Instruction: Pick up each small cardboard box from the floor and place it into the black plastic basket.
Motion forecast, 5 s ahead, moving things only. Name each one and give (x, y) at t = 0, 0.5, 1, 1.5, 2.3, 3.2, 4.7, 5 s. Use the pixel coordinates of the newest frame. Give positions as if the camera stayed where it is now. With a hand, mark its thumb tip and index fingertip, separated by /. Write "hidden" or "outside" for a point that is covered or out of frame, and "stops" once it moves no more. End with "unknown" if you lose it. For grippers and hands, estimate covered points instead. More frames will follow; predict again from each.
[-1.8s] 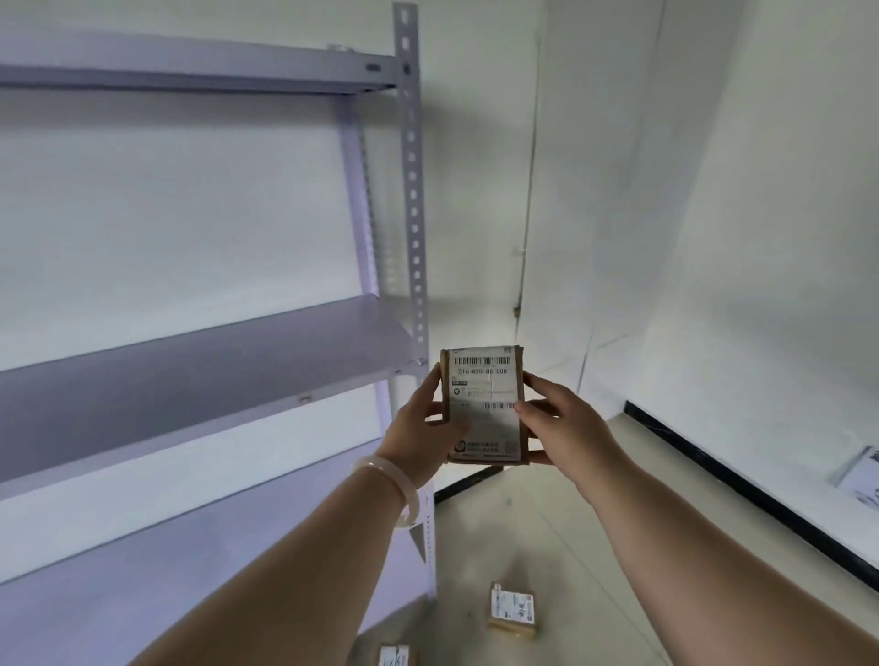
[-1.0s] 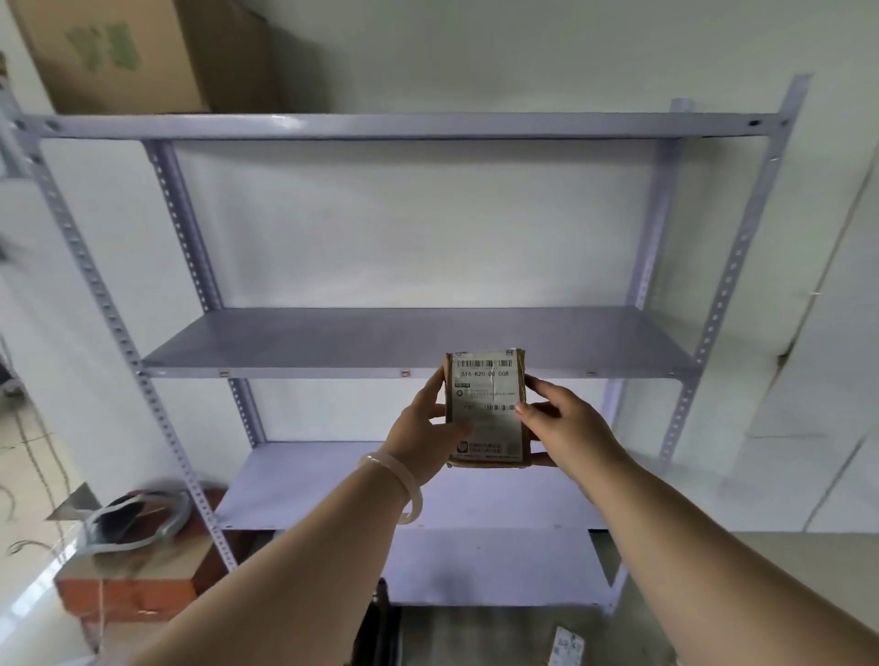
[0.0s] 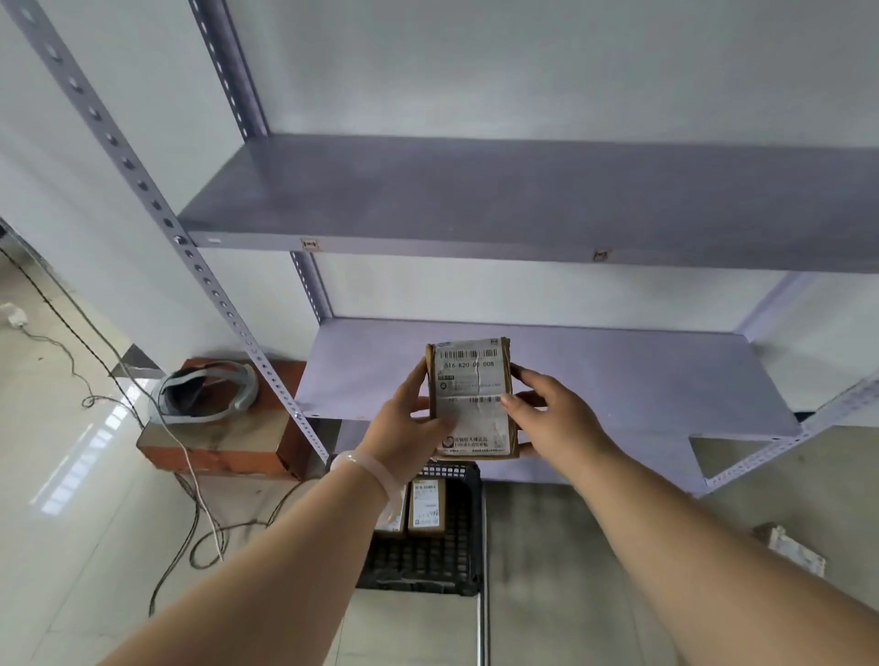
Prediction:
small cardboard box with creased white label: (472, 398) (449, 488) (392, 533) (386, 537) (385, 548) (385, 542) hidden hidden
left hand: (455, 410)/(432, 350) (440, 503)/(430, 463) (399, 553)/(370, 526) (373, 549)/(369, 533) (368, 559)/(366, 564) (383, 534)/(380, 515) outside outside
right hand: (503, 395)/(506, 365) (472, 491)/(476, 471) (410, 528)/(410, 514) (403, 529)/(409, 522) (411, 545)/(418, 532) (425, 524)/(431, 513) outside unknown

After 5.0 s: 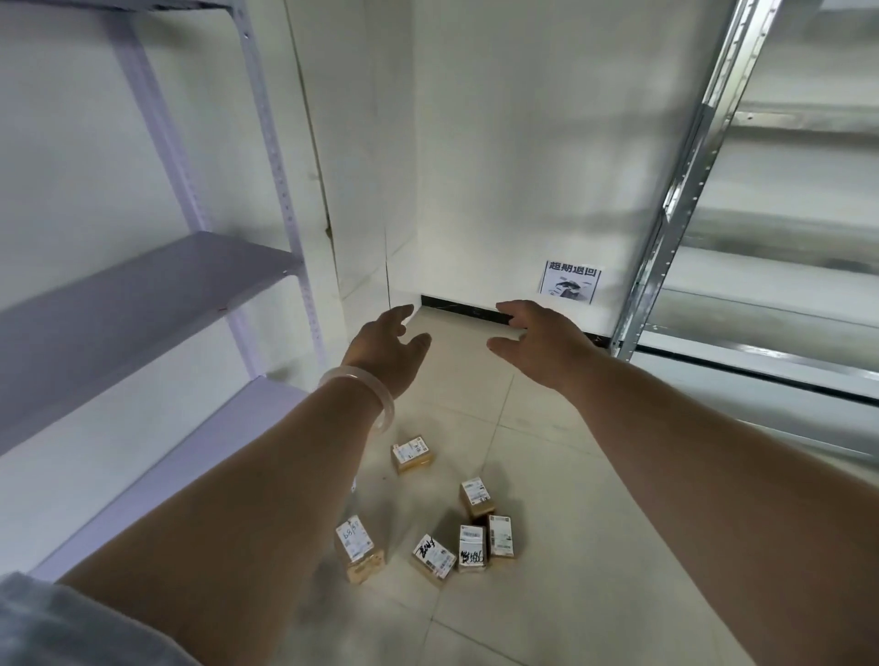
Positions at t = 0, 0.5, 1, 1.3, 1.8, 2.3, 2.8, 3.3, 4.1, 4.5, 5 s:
small cardboard box with red 2-2 sticker: (411, 453) (411, 453) (411, 453) (411, 453) (411, 453) (410, 459) (418, 477) (413, 423) (393, 216) (410, 161) (428, 167)
left hand: (430, 325)/(415, 299) (467, 306)/(455, 290) (420, 342)/(414, 334) (408, 378)/(403, 371) (400, 437)/(391, 428) (404, 469)/(389, 465) (412, 479)/(397, 475) (405, 428)/(397, 420) (380, 222)/(374, 203) (391, 165)/(384, 140) (408, 182)/(400, 146)
right hand: (493, 335)/(504, 301) (539, 305)/(540, 287) (484, 344)/(481, 334) (465, 372)/(461, 365) (427, 425)/(422, 420) (418, 449)/(414, 444) (426, 475)/(425, 467) (419, 418)/(416, 409) (405, 210)/(402, 197) (423, 154)/(422, 140) (443, 159)/(433, 140)

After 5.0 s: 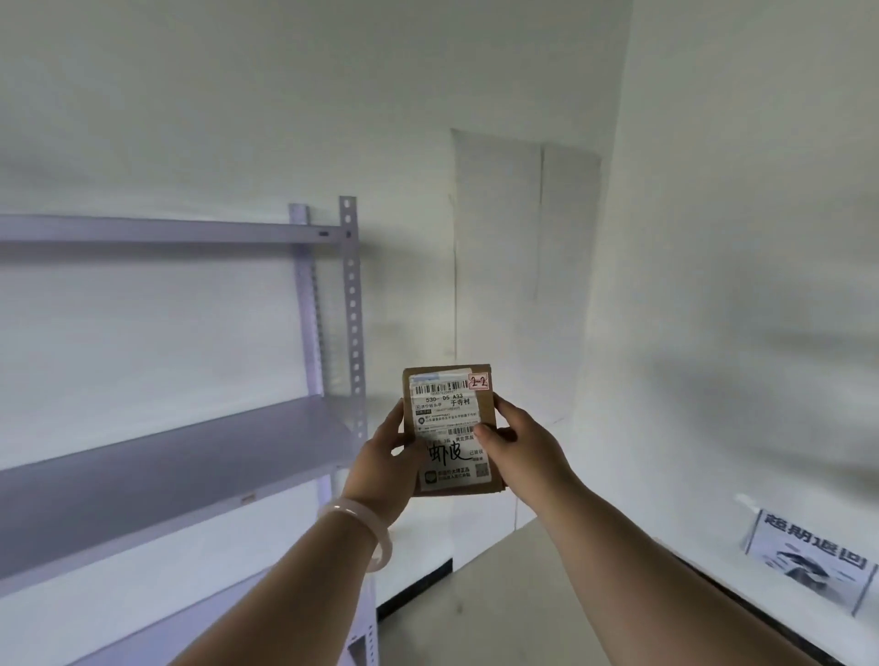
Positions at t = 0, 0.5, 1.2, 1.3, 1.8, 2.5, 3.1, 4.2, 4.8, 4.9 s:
small cardboard box with red 2-2 sticker: (452, 430) (164, 514) outside hidden outside outside outside outside outside outside
left hand: (411, 448)/(417, 400) (106, 548)/(137, 465) unknown
right hand: (471, 426)/(476, 393) (217, 486)/(233, 432) outside outside outside outside outside outside outside outside

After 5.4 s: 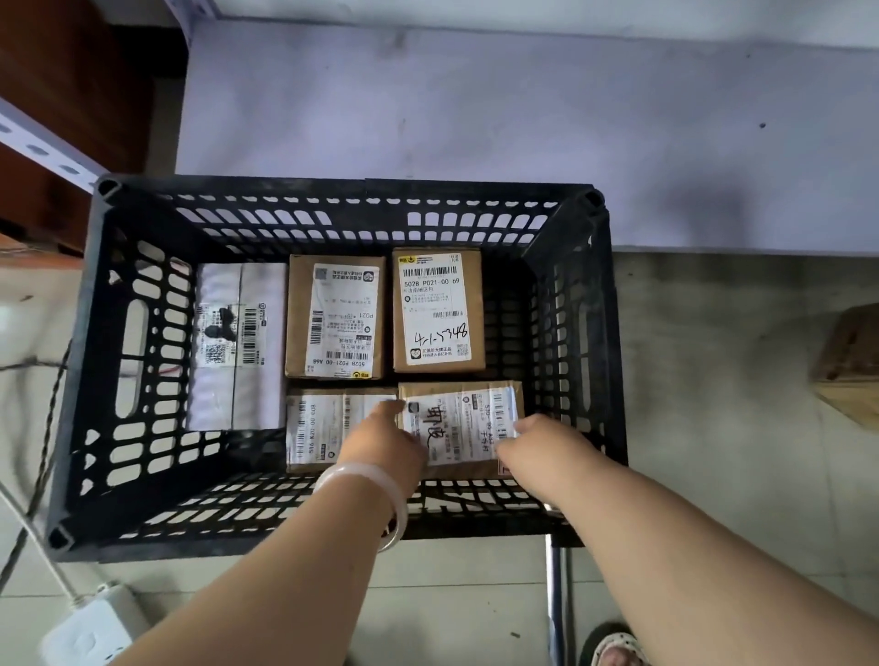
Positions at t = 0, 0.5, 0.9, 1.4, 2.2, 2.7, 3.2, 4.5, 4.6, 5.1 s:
small cardboard box with red 2-2 sticker: (461, 427) (465, 428) (482, 440) stops
left hand: (416, 437)/(412, 393) (424, 448)/(431, 397) (513, 429)/(504, 319) unknown
right hand: (501, 446)/(506, 429) (494, 446)/(506, 419) (626, 434)/(638, 342) unknown

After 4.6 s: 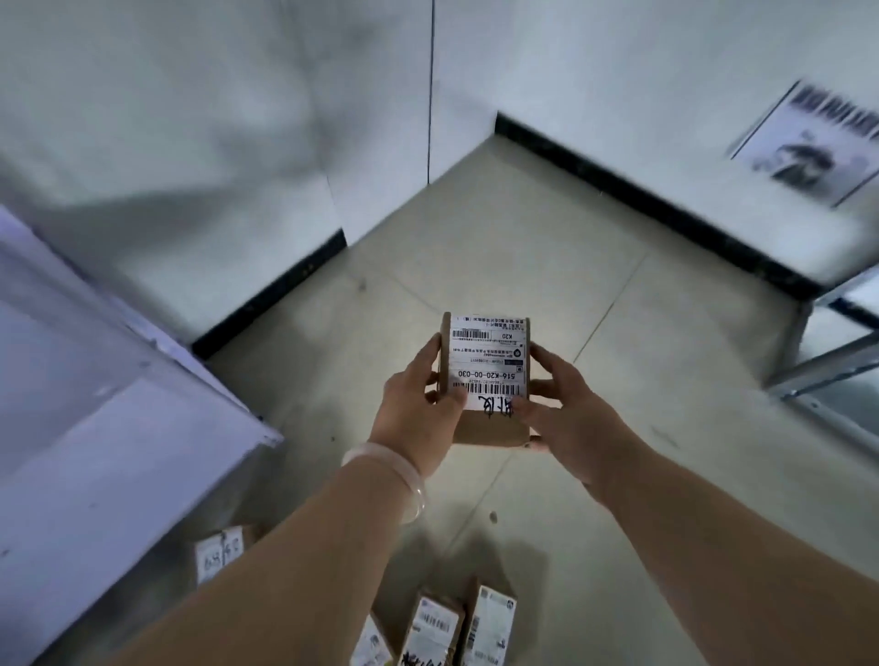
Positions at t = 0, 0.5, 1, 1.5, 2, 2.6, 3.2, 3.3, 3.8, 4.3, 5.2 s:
small cardboard box labelled 516-K20: (486, 378) hidden hidden hidden hidden hidden hidden hidden hidden outside outside

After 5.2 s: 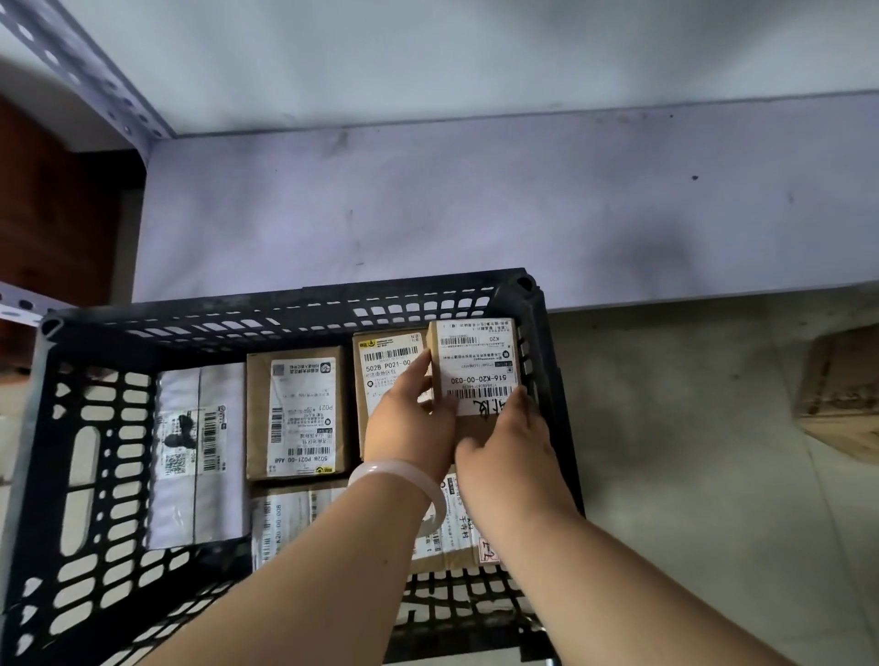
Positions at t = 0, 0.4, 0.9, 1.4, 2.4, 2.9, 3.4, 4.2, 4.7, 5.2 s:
left hand: (455, 392)/(435, 348) (457, 398)/(443, 354) (437, 400)/(436, 370) (455, 408)/(441, 376) (432, 411)/(442, 395) (453, 405)/(430, 372) (459, 407)/(444, 397) (446, 414)/(434, 381) (444, 388)/(448, 344) (473, 416)/(445, 348)
right hand: (478, 428)/(525, 374) (474, 433)/(534, 379) (458, 433)/(516, 366) (469, 448)/(528, 389) (455, 444)/(500, 372) (476, 439)/(477, 367) (470, 463)/(470, 377) (474, 436)/(492, 363) (474, 413)/(493, 362) (481, 466)/(487, 403)

